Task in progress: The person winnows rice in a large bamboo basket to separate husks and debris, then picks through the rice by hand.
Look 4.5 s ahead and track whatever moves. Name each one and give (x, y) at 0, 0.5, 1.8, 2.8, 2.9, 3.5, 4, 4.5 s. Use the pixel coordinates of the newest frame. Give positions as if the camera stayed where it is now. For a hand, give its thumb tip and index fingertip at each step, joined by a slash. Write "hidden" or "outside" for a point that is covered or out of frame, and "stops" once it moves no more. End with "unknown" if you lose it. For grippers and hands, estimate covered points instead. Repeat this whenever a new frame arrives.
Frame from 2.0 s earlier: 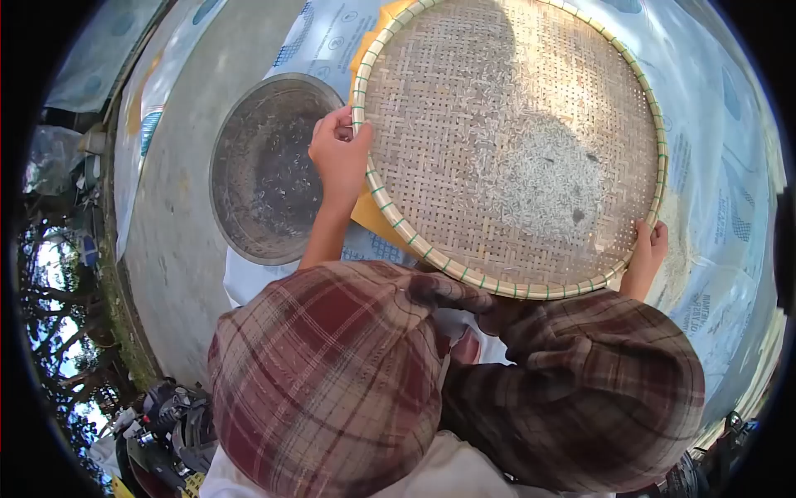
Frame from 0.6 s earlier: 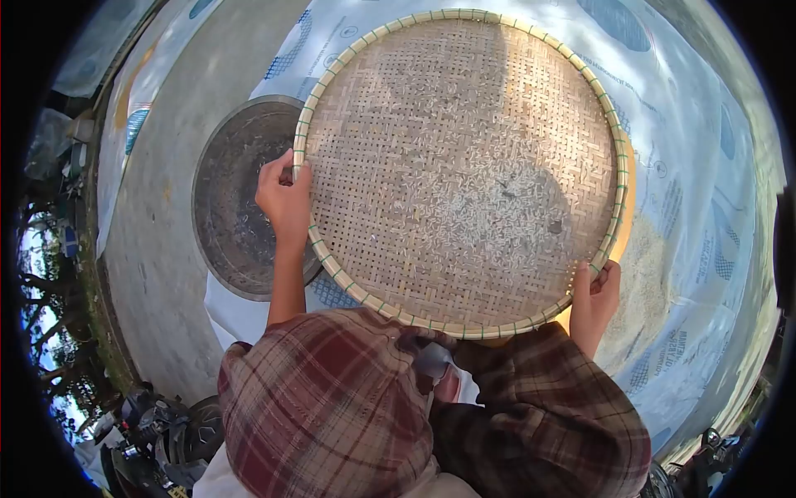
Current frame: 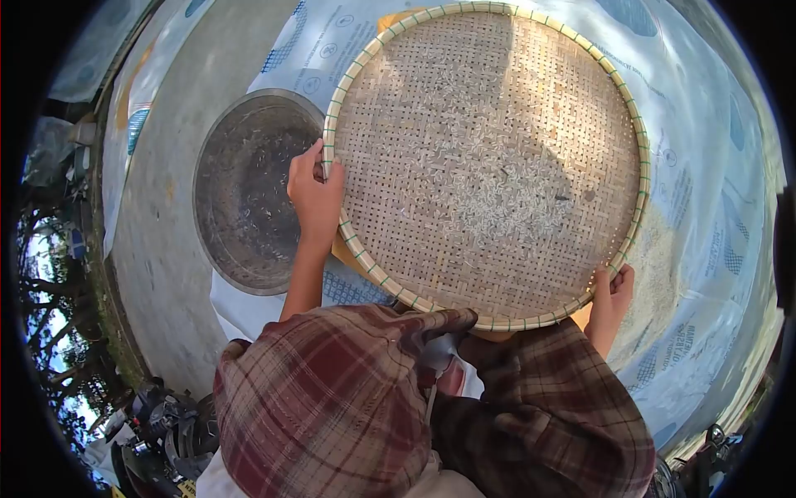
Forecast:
round woven bamboo basket: (486, 164) (482, 171) (487, 162) (476, 158) (509, 165) (495, 164) (495, 171) (495, 173)
left hand: (337, 163)/(320, 141) (340, 157)/(332, 171) (350, 138)/(346, 138) (319, 150)/(316, 150) (361, 154)/(356, 155) (358, 148)/(348, 149) (393, 143)/(379, 126) (494, 184)/(506, 177)
right hand: (601, 269)/(607, 258) (586, 265)/(590, 256) (623, 274)/(624, 259) (587, 276)/(598, 263) (626, 284)/(633, 275) (594, 280)/(602, 271) (592, 269)/(602, 267) (544, 217)/(565, 181)

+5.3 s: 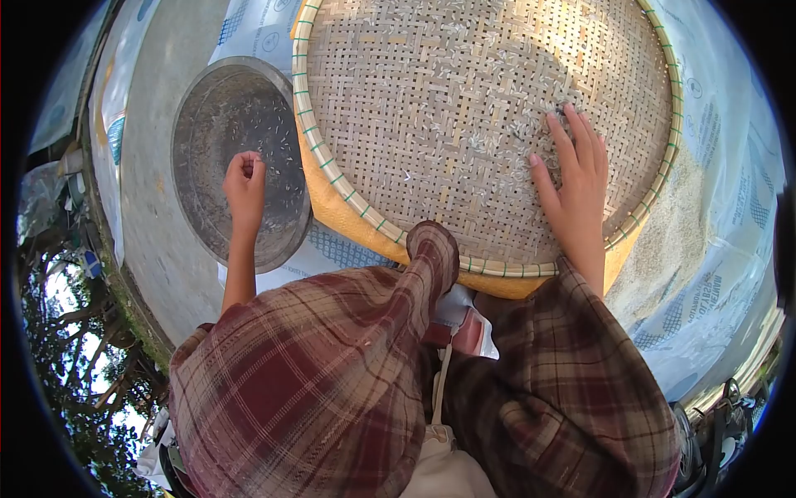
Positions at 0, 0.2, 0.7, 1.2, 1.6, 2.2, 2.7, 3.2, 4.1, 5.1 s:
round woven bamboo basket: (485, 95) (485, 95) (484, 93) (492, 109) (517, 107) (481, 97) (527, 107) (500, 96) (472, 76) (516, 115)
left hand: (259, 159)/(259, 156) (266, 167)/(264, 165) (310, 116)/(308, 122) (293, 110)/(276, 88) (328, 119)/(307, 90) (286, 117)/(268, 101) (327, 114)/(315, 93) (308, 111)/(299, 90) (272, 99)/(258, 80) (333, 121)/(310, 90)
right hand: (537, 157)/(553, 116) (543, 156)/(559, 118) (642, 215)/(657, 212) (645, 231)/(649, 223) (665, 248)/(669, 241) (638, 230)/(634, 234) (669, 253)/(674, 279) (658, 229)/(670, 227) (598, 225)/(606, 235) (634, 237)/(634, 233)

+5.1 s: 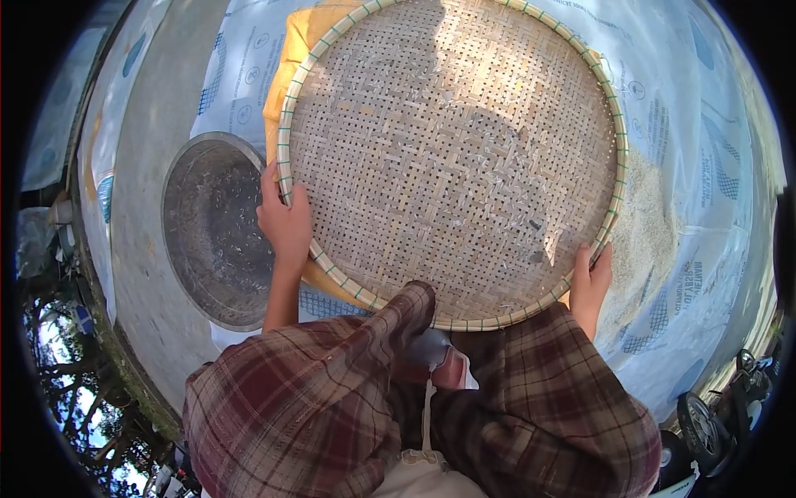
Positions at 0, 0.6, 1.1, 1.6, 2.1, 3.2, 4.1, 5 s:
round woven bamboo basket: (451, 158) (479, 146) (481, 145) (428, 109) (418, 101) (498, 133) (406, 122) (481, 104)
left hand: (296, 186)/(275, 160) (286, 189)/(266, 158) (274, 194)/(256, 158) (277, 112)/(281, 119) (266, 122)/(262, 127) (295, 140)/(284, 133) (249, 139)/(246, 134) (260, 129)/(254, 124)
right hand: (584, 245)/(586, 241) (611, 242)/(612, 251) (616, 244)/(623, 248) (561, 194)/(557, 204) (579, 179)/(578, 200) (646, 221)/(658, 238) (573, 216)/(591, 227) (635, 214)/(644, 230)

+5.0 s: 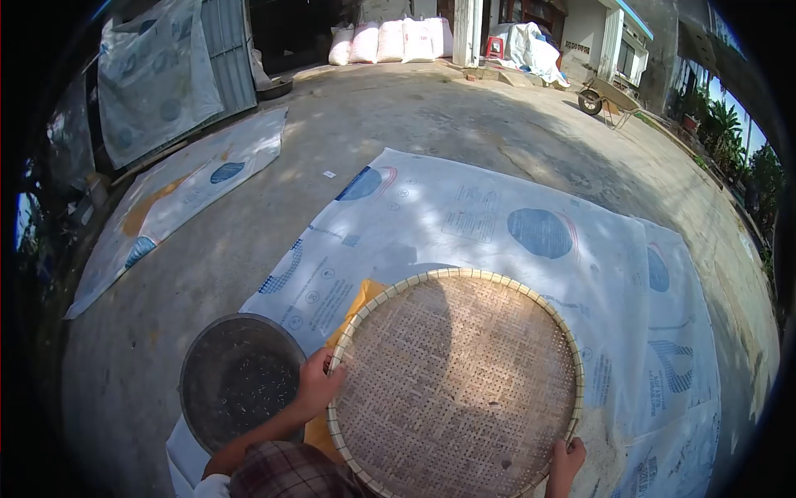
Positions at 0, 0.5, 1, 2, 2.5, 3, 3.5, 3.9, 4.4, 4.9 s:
round woven bamboo basket: (455, 386) (425, 393) (450, 390) (424, 390) (426, 397) (425, 399) (426, 399) (428, 399) (442, 403) (442, 403)
left hand: (332, 357)/(326, 350) (327, 357)/(326, 345) (339, 362)/(334, 347) (318, 357)/(314, 339) (325, 359)/(319, 340) (400, 384)/(392, 357) (434, 455)/(447, 434) (431, 449)/(444, 436) (412, 450)/(428, 443) (584, 470)/(586, 468)
right hand: (548, 440)/(555, 448) (526, 453)/(534, 460) (521, 450)/(529, 456) (508, 452)/(520, 459) (503, 452)/(513, 457) (504, 452)/(512, 456) (505, 451)/(510, 459) (506, 449)/(510, 459) outside outside

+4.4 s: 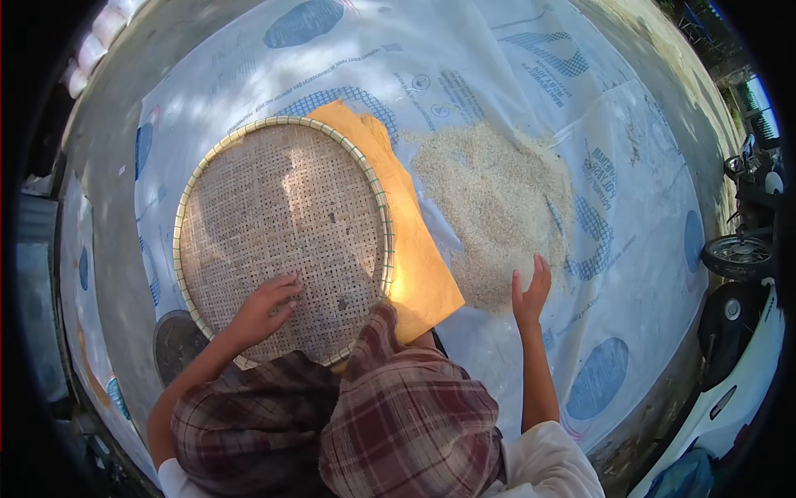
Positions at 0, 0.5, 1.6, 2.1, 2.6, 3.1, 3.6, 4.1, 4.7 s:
double handful of white rice: hidden hidden (519, 248) (525, 214) (351, 204) (295, 241) (312, 237) (307, 246) (296, 259)
left hand: (292, 310)/(299, 291) (501, 200)/(503, 196) (508, 222)/(517, 222) (511, 184)/(524, 180) (317, 188)/(331, 164) (216, 247)/(220, 228) (316, 215)/(298, 192) (263, 231)/(242, 218) (329, 215)/(313, 192)
right hand: (516, 272)/(537, 255) (512, 274)/(534, 260) (543, 248)/(530, 230) (556, 214)/(538, 186) (383, 164)/(347, 157) (339, 171)/(308, 174) (363, 179)/(353, 155) (525, 252)/(540, 238) (466, 212)/(483, 193)

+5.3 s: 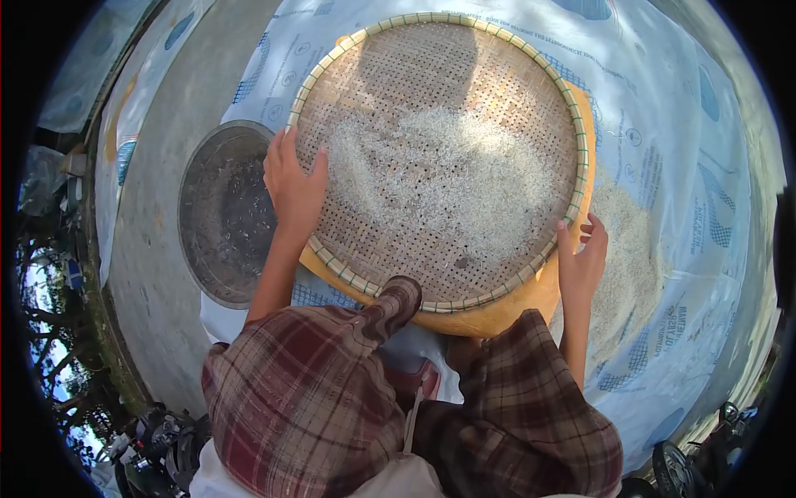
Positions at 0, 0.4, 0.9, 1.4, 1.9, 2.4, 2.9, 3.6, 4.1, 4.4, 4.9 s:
round woven bamboo basket: (437, 162) (434, 164) (423, 156) (422, 168) (428, 162) (445, 173) (432, 179) stops
double handful of white rice: (448, 177) (442, 179) (410, 158) (434, 165) (419, 158) (450, 168) (428, 175) stops
left hand: (319, 151)/(295, 129) (299, 171)/(288, 168) (276, 156)/(269, 156) (286, 161)/(282, 162) (287, 162)/(282, 162) (315, 182)/(309, 181) (360, 146)/(353, 121) (436, 157)/(432, 154) (427, 157)/(433, 153) (438, 160)/(442, 155) (415, 152)/(418, 146)
right hand: (566, 218)/(591, 213) (553, 232)/(559, 249) (561, 233)/(562, 237) (561, 250)/(574, 268) (569, 244)/(585, 261) (580, 252)/(593, 269) (523, 186)/(549, 160) (479, 181)/(498, 150) (480, 182)/(498, 151) unknown

